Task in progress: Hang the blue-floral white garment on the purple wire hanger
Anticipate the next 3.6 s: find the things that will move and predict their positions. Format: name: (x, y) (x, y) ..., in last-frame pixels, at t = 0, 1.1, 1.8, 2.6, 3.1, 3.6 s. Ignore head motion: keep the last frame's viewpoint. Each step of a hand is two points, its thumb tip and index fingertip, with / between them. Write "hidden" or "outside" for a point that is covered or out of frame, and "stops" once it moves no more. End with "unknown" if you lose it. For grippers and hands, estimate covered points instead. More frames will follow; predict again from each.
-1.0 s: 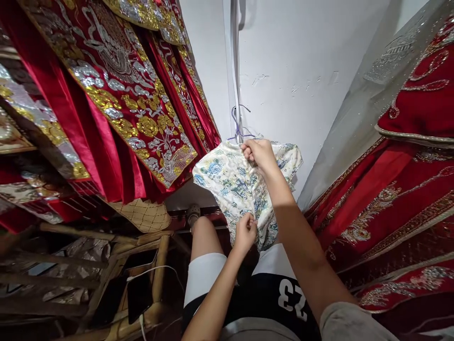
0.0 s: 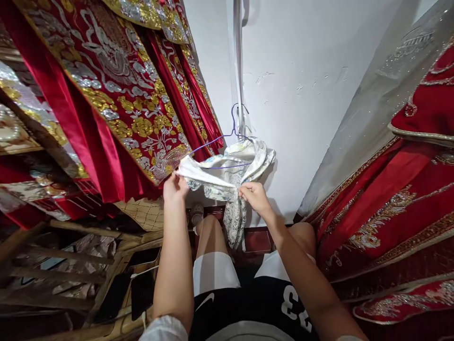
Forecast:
blue-floral white garment: (233, 180) (243, 235) (234, 213) (248, 194) (254, 199) (249, 195)
purple wire hanger: (231, 144) (231, 144) (231, 144) (231, 144) (231, 144) (246, 141)
right hand: (241, 190)/(242, 198) (243, 232)/(233, 226) unknown

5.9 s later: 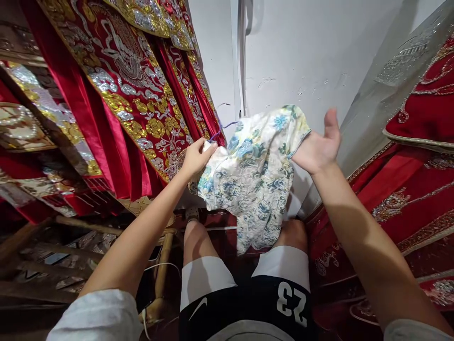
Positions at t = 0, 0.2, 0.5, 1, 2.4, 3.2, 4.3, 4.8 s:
blue-floral white garment: (253, 175) (233, 194) (182, 243) (234, 181) (248, 186) (247, 191) (247, 206) (244, 231)
purple wire hanger: (228, 126) (217, 139) (183, 175) (250, 129) (245, 142) stops
right hand: (335, 106)/(284, 124) (268, 164)/(246, 169) (236, 196)/(229, 159) (270, 160)/(280, 138) (240, 225)/(240, 233) (254, 160)/(252, 169) (252, 226)/(255, 236) (266, 196)/(252, 207)

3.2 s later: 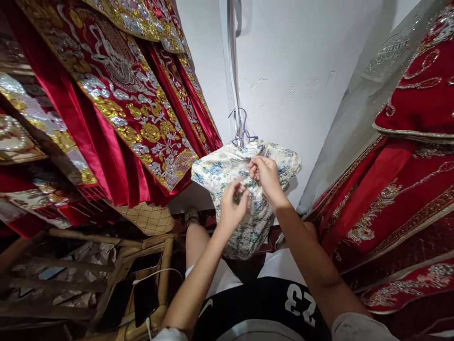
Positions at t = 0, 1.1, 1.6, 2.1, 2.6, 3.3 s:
blue-floral white garment: (245, 189) (246, 205) (244, 230) (253, 215) (247, 204) (244, 205)
left hand: (246, 192)/(246, 180) (217, 202)/(218, 206) (260, 211)/(265, 215) (239, 216)/(228, 220) (241, 194)/(238, 181) (208, 183)/(205, 183)
right hand: (251, 158)/(250, 167) (253, 224)/(256, 234) (264, 194)/(252, 206) (258, 181)/(254, 178) (242, 163)/(235, 152) (277, 166)/(272, 166)

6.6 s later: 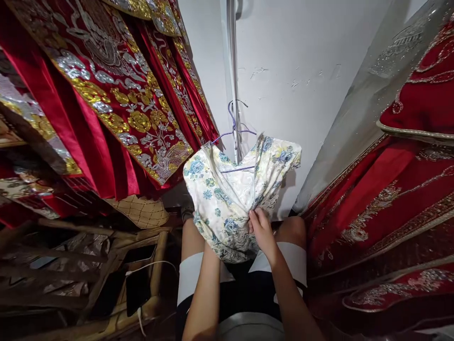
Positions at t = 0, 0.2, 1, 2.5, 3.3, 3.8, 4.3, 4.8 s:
blue-floral white garment: (236, 197) (231, 196) (225, 193) (243, 188) (231, 187) (243, 195) (242, 236) (239, 210)
right hand: (248, 210)/(250, 219) (239, 213)/(239, 227) (238, 215)/(240, 219) (243, 151)/(245, 160) (234, 171)/(237, 178) (253, 204)/(253, 211) (254, 187)/(243, 203) (246, 166)/(240, 159)

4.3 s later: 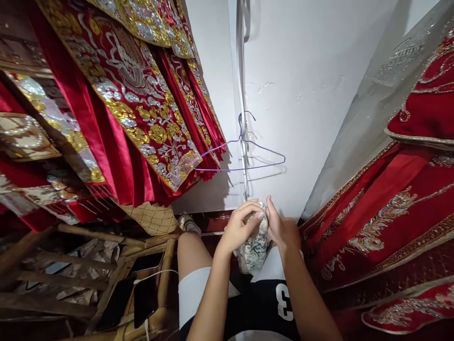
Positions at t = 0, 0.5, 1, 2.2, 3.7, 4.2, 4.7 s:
blue-floral white garment: (253, 244) (248, 218) (238, 221) (241, 219) (247, 195) (202, 246) (235, 185)
purple wire hanger: (240, 152) (240, 152) (240, 152) (250, 155) (240, 140) (195, 174) (261, 135)
left hand: (262, 214)/(266, 217) (228, 212)/(225, 215) (204, 197)/(205, 199) (215, 159)/(217, 152) (216, 152)/(209, 149) (200, 145)/(218, 163) (208, 165)/(221, 166)
right hand: (263, 194)/(253, 211) (255, 174)/(249, 167) (269, 180)/(259, 172) (266, 185)/(256, 182) (305, 140)/(284, 152) (241, 205)/(230, 171) (275, 166)/(281, 149)

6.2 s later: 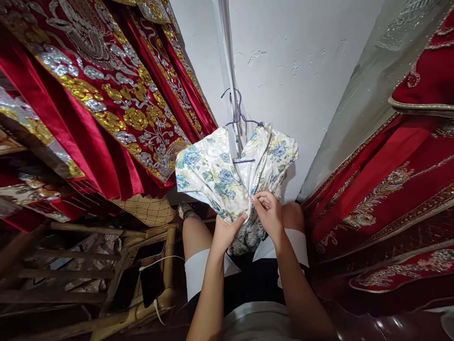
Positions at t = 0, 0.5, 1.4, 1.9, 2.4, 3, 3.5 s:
blue-floral white garment: (236, 182) (237, 184) (244, 184) (235, 171) (250, 194) (244, 231) (242, 226)
left hand: (248, 213)/(239, 199) (244, 211)/(234, 202) (244, 145)/(243, 143) (169, 116)/(178, 127) (216, 199)/(219, 192) (238, 202)/(243, 212) (228, 200)/(232, 189)
right hand: (253, 198)/(254, 201) (245, 209)/(243, 210) (247, 144)/(243, 146) (239, 187)/(237, 189) (256, 200)/(258, 204) (251, 198)/(242, 206) (231, 219)/(230, 212)

